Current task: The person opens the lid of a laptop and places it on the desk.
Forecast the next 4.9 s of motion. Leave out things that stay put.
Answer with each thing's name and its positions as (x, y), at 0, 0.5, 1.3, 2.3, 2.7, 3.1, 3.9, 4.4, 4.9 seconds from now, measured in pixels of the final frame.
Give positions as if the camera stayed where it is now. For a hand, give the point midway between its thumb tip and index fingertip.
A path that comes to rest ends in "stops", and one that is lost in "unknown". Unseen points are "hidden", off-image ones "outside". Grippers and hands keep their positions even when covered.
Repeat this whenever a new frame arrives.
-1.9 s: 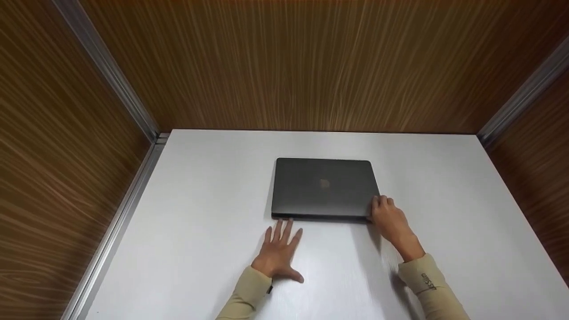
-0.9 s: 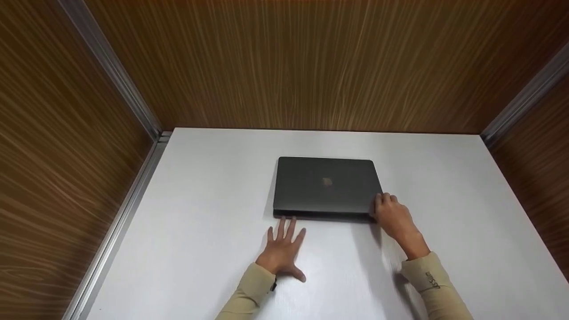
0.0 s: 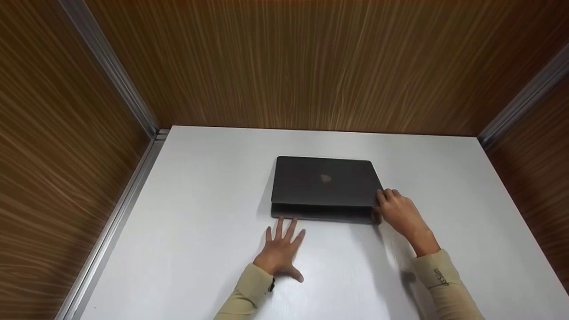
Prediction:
right hand: (381, 196) (387, 193) (391, 194) (391, 185) (392, 179) (393, 177) (394, 168) stops

